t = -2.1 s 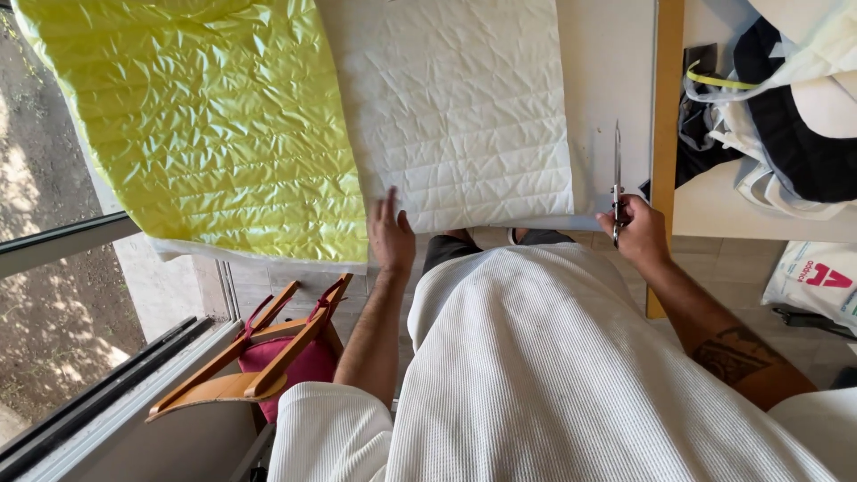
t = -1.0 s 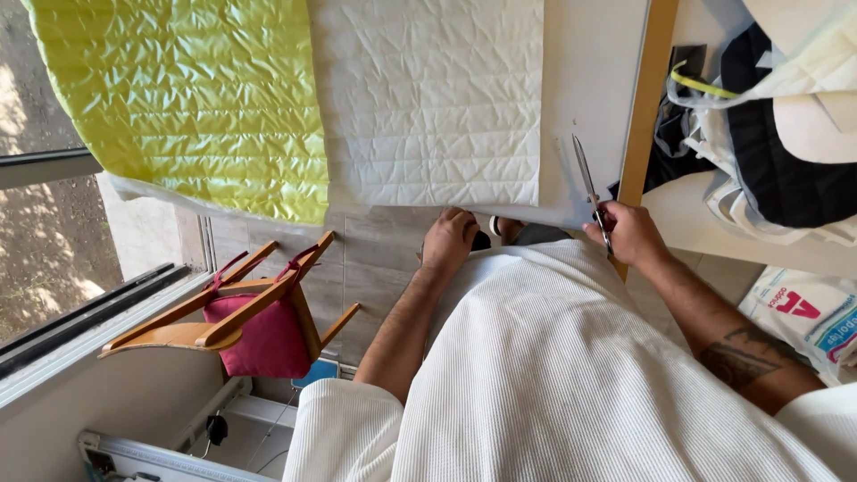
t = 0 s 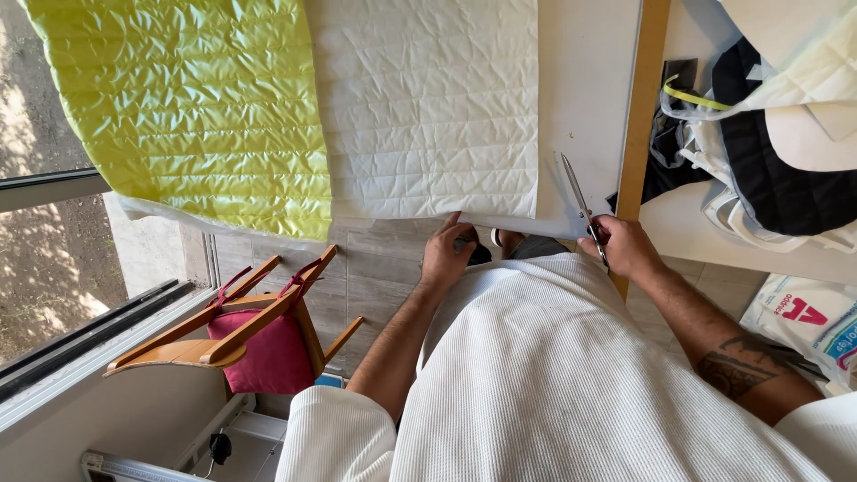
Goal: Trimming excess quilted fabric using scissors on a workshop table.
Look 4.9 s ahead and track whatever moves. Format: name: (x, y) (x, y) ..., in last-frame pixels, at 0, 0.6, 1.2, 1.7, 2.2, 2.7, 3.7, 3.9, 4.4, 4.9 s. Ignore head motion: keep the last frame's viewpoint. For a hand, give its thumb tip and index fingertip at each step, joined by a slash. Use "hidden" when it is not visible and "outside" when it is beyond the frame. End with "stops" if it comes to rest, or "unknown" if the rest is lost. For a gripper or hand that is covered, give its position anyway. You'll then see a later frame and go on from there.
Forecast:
metal tailor's scissors: (587, 216) (575, 224) (575, 237) (498, 272) (465, 237) (461, 238) (459, 235) stops
large yellow and white quilted fabric sheet: (295, 110) (305, 132) (305, 138) (306, 141) (308, 142) (306, 145) (305, 150) stops
left hand: (472, 242)/(468, 224) (506, 226)/(502, 207) (445, 221)/(445, 215) (438, 216)/(420, 227) (461, 213)/(449, 216) (453, 214)/(444, 219) (446, 211)/(439, 225) stops
right hand: (578, 241)/(591, 235) (567, 254)/(571, 242) (565, 267)/(570, 256) (496, 307)/(513, 306) (453, 272)/(463, 273) (450, 270)/(459, 274) (448, 265)/(455, 262) (448, 264)/(454, 260) (443, 263)/(451, 265) (443, 263)/(451, 267)

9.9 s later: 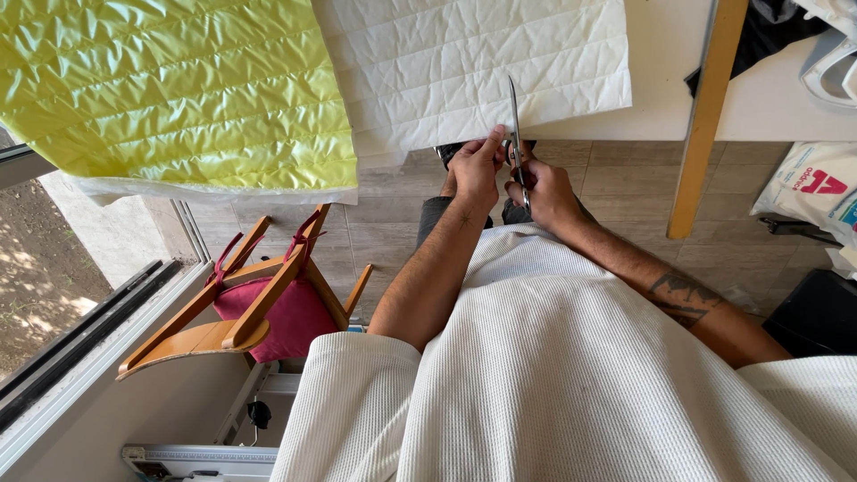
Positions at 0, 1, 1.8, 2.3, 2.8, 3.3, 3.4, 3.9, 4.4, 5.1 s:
metal tailor's scissors: (517, 145) (525, 143) (520, 145) (514, 148) (511, 147) (510, 144) (511, 144) (511, 145) (512, 135) (507, 104)
right hand: (505, 187)/(513, 188) (515, 186)/(521, 184) (510, 186)/(518, 188) (505, 187)/(514, 185) (502, 187)/(511, 186) (502, 184)/(509, 182) (501, 185)/(509, 181) (505, 188)/(508, 185) (503, 180)/(509, 182) (499, 146)/(512, 155)

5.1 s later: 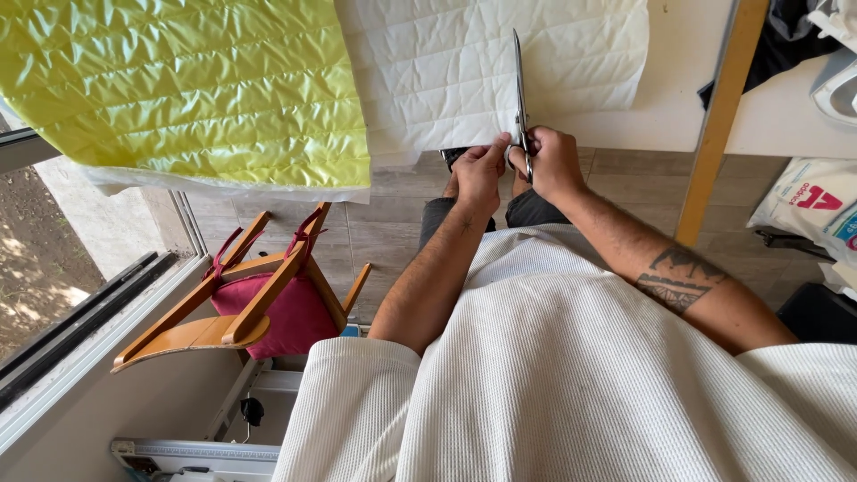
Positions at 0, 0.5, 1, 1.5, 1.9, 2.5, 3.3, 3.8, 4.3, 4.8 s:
metal tailor's scissors: (521, 110) (521, 86) (521, 66) (518, 40) outside outside outside outside (708, 48) (742, 123)
large yellow and white quilted fabric sheet: (324, 84) (310, 78) (292, 61) (271, 44) (242, 19) outside outside outside outside outside
left hand: (507, 135)/(502, 156) (505, 137)/(498, 159) (506, 138)/(493, 158) (506, 139)/(488, 159) (504, 139)/(481, 165) (502, 140)/(478, 167) (500, 145)/(475, 172) (495, 144)/(477, 173) (581, 128)/(594, 78) (594, 115)/(598, 112)
right hand: (511, 151)/(524, 160) (511, 129)/(521, 138) (510, 111)/(520, 119) (511, 88)/(518, 96) (511, 50)/(520, 56) (508, 2)/(521, 4) outside outside (677, 98)/(708, 83) (718, 154)/(740, 134)

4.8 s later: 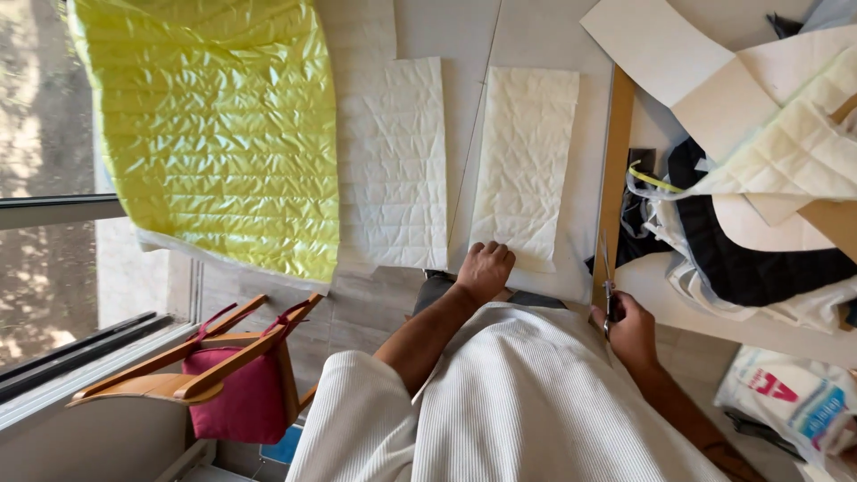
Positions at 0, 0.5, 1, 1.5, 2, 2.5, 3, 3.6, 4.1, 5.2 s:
metal tailor's scissors: (607, 287) (584, 234) (587, 256) (587, 255) (600, 274) (553, 218) (554, 197) (556, 213) (557, 225) (579, 242)
yellow and white quilted fabric strip: (526, 166) (521, 179) (508, 164) (504, 194) (515, 185) (512, 187) (500, 189) (493, 194) (491, 196) (497, 201)
left hand: (504, 261)/(506, 259) (463, 270)/(471, 260) (467, 252)/(477, 243) (477, 254)/(490, 245) (496, 174)/(507, 152) (462, 228)/(453, 215) (461, 217)/(454, 217) (468, 236)/(453, 218) (467, 234)/(455, 206) (473, 185)/(462, 150)
right hand: (589, 306)/(609, 294) (568, 259)/(582, 249) (567, 277)/(583, 268) (566, 274)/(581, 268) (581, 293)/(594, 283) (533, 244)/(547, 231) (534, 224)/(548, 212) (530, 236)/(552, 221) (538, 249)/(555, 234) (564, 269)/(582, 251)

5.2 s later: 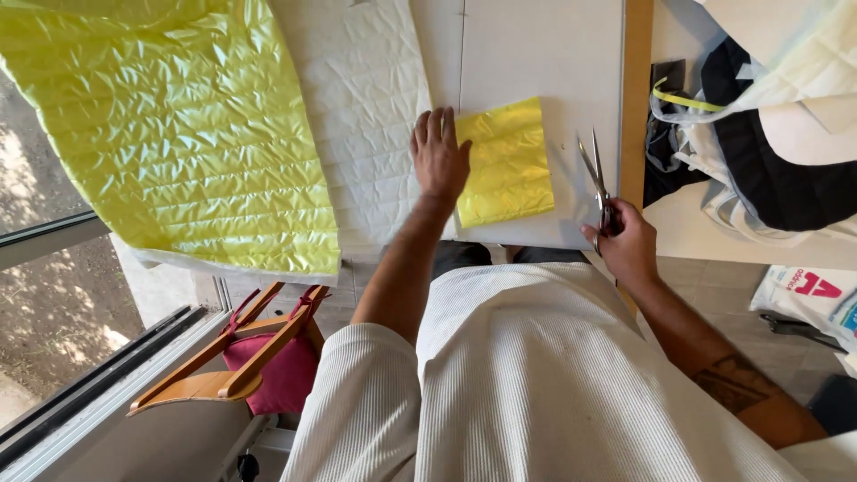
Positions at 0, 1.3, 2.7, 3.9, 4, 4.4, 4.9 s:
metal tailor's scissors: (601, 195) (585, 168) (624, 116) (586, 208) (576, 209) (573, 216) (552, 233)
yellow and white quilted fabric strip: (501, 162) (501, 163) (508, 183) (445, 162) (445, 162) (444, 163) (433, 152)
left hand: (472, 146)/(453, 109) (474, 193)/(440, 173) (474, 253)/(457, 131) (473, 238)/(481, 230) (484, 231)/(489, 222) (477, 194)/(487, 200) (464, 182)/(464, 188)
right hand: (586, 229)/(605, 205) (566, 202)/(584, 181) (580, 164)/(593, 138) (568, 236)/(574, 221) (562, 238)/(565, 223) (562, 250)/(562, 232) (548, 264)/(546, 251)

